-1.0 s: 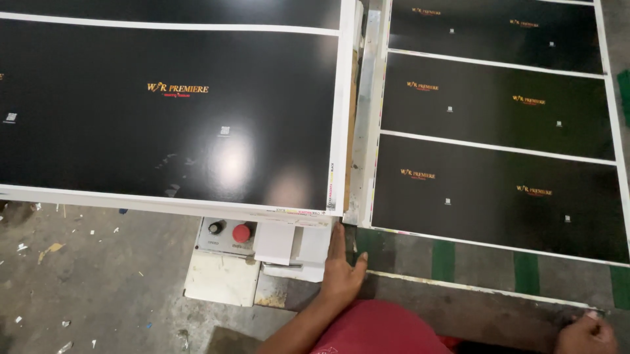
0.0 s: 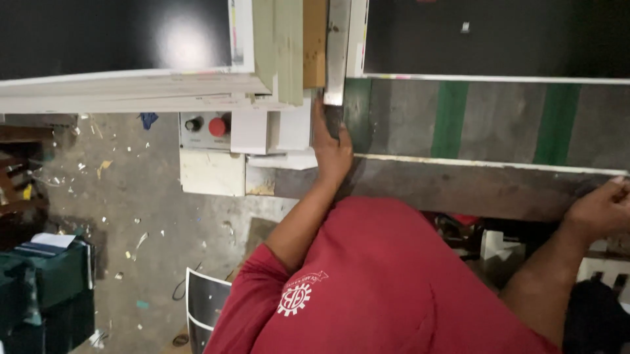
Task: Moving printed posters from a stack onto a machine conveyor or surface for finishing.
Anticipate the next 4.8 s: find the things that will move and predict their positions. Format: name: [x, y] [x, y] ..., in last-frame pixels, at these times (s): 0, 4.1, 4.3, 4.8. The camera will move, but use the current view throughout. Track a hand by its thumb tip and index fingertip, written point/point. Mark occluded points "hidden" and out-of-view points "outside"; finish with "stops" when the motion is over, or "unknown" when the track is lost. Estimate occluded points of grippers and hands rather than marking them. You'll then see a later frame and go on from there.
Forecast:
left hand: [340, 127]/[317, 100] outside [606, 89]/outside [260, 85]/[210, 39]
right hand: [618, 184]/[609, 186] outside outside outside

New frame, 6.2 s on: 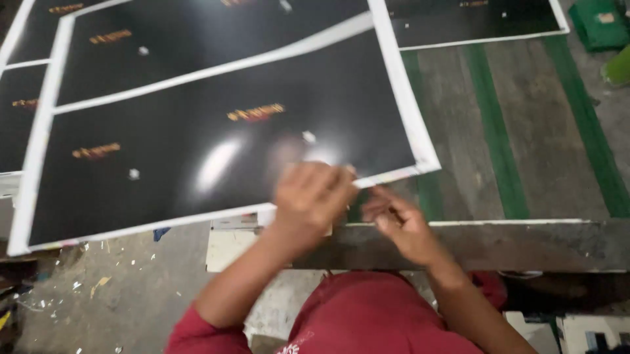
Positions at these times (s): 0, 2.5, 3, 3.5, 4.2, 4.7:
black printed poster sheet: [217, 77] hidden [486, 148] [486, 139] [469, 81] [465, 52]
left hand: [352, 192]/[350, 172] [257, 175]/[230, 150] [253, 166]/[231, 143] [242, 172]/[225, 151] [221, 193]/[206, 167] [222, 198]/[208, 157]

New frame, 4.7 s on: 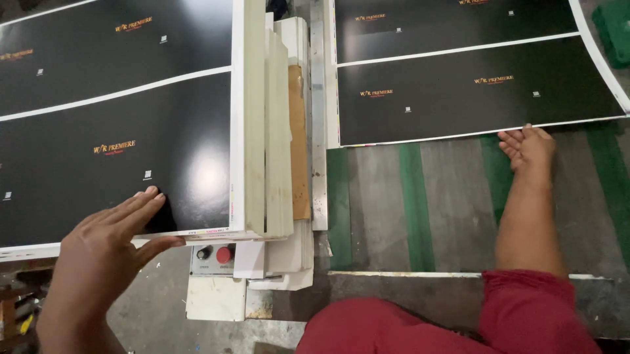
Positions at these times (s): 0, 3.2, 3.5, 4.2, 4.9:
black printed poster sheet: [463, 51] hidden hidden hidden outside
black printed poster sheet: [108, 98] outside [198, 2] outside [175, 26]
stack of black printed posters: [128, 118] [235, 49] [216, 46] [164, 35] [174, 63]
left hand: [177, 248]/[161, 204] [54, 75]/[57, 84] [63, 106]/[34, 104] [77, 130]/[28, 105] [160, 145]/[157, 121]

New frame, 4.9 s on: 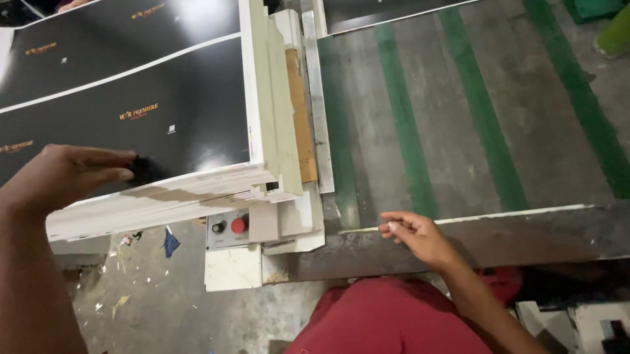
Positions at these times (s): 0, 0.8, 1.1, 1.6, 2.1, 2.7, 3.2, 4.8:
black printed poster sheet: [118, 79] [64, 60] [198, 73] [287, 97] [471, 87] [448, 64] [428, 33] outside
black printed poster sheet: hidden [146, 68] [146, 68] [146, 68] [146, 68] [146, 68] [146, 68] [177, 7]
left hand: [130, 183]/[128, 158] [42, 147]/[45, 144] [290, 163]/[290, 154] [428, 264]/[426, 233] [241, 220]/[239, 207] [216, 221]/[172, 208] [198, 222]/[150, 211] [151, 202]/[128, 179]
right hand: [393, 225]/[382, 216] [388, 217]/[378, 210] [355, 197]/[345, 165] [425, 167]/[421, 157] [543, 177]/[546, 168] [520, 134]/[512, 135] [494, 95]/[487, 98] [437, 164]/[427, 161]

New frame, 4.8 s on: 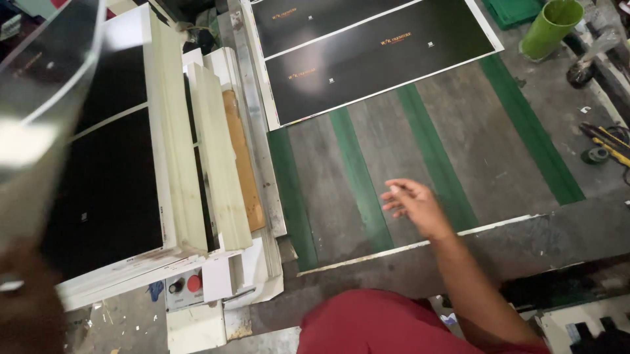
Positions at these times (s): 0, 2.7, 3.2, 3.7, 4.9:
black printed poster sheet: [39, 113] hidden hidden hidden [361, 43]
left hand: [74, 271]/[47, 250] [77, 175]/[67, 168] [108, 178]/[82, 165] [153, 166]/[113, 140] [101, 213]/[81, 201]

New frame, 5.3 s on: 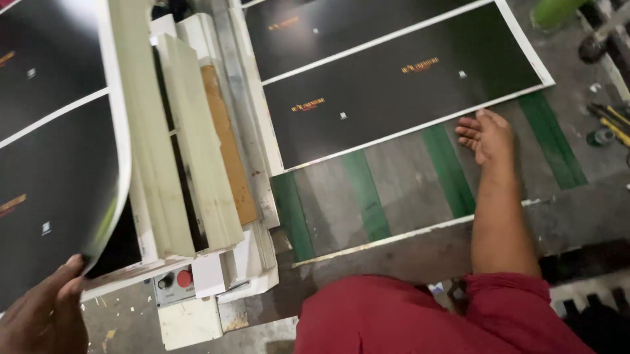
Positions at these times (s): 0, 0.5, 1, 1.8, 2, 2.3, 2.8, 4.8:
black printed poster sheet: [384, 41] [355, 25] [355, 25] [355, 25] [349, 2] outside [30, 216] [30, 216]
black printed poster sheet: [49, 123] [69, 126] [89, 130] [99, 129] [97, 138] [103, 134] [133, 120] hidden
left hand: [81, 284]/[79, 274] [28, 307]/[23, 298] [297, 205]/[285, 182] [258, 248]/[235, 227] [234, 255]/[211, 238] [218, 258]/[194, 239] [238, 237]/[218, 223] [91, 215]/[47, 206]
right hand: [482, 111]/[477, 110] [433, 126]/[428, 121] [307, 205]/[300, 189] [358, 102]/[379, 69] [371, 88]/[390, 65] [377, 84]/[394, 63] [350, 189]/[346, 161] unknown

